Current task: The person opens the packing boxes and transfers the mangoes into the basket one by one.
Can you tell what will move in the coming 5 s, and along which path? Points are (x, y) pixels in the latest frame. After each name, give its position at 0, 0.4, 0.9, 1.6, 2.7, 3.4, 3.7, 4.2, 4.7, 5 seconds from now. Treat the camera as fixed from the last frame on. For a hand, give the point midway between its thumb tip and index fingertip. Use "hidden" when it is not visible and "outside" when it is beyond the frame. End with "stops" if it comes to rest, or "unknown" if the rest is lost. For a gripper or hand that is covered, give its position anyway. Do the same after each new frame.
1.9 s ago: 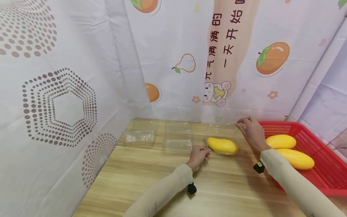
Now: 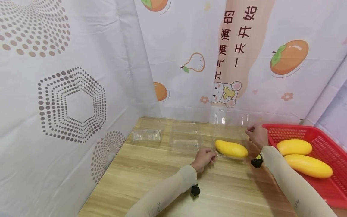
yellow mango: (232, 149) (232, 149) (232, 149) (232, 149) (231, 149) (230, 149) (230, 148) (234, 144) (238, 141) (241, 139)
right hand: (247, 132) (247, 136) (245, 138) (242, 137) (235, 153) (234, 152) (236, 150) (241, 146) (245, 145) (247, 143)

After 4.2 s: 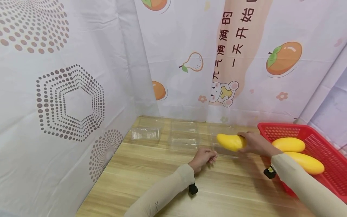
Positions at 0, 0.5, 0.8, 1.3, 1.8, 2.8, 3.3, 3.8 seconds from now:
yellow mango: (232, 142) (236, 139) (238, 138) (242, 135) (249, 133) (270, 134) (284, 140) hidden
right hand: (238, 145) (242, 143) (244, 141) (248, 140) (254, 139) (275, 139) (291, 146) unknown

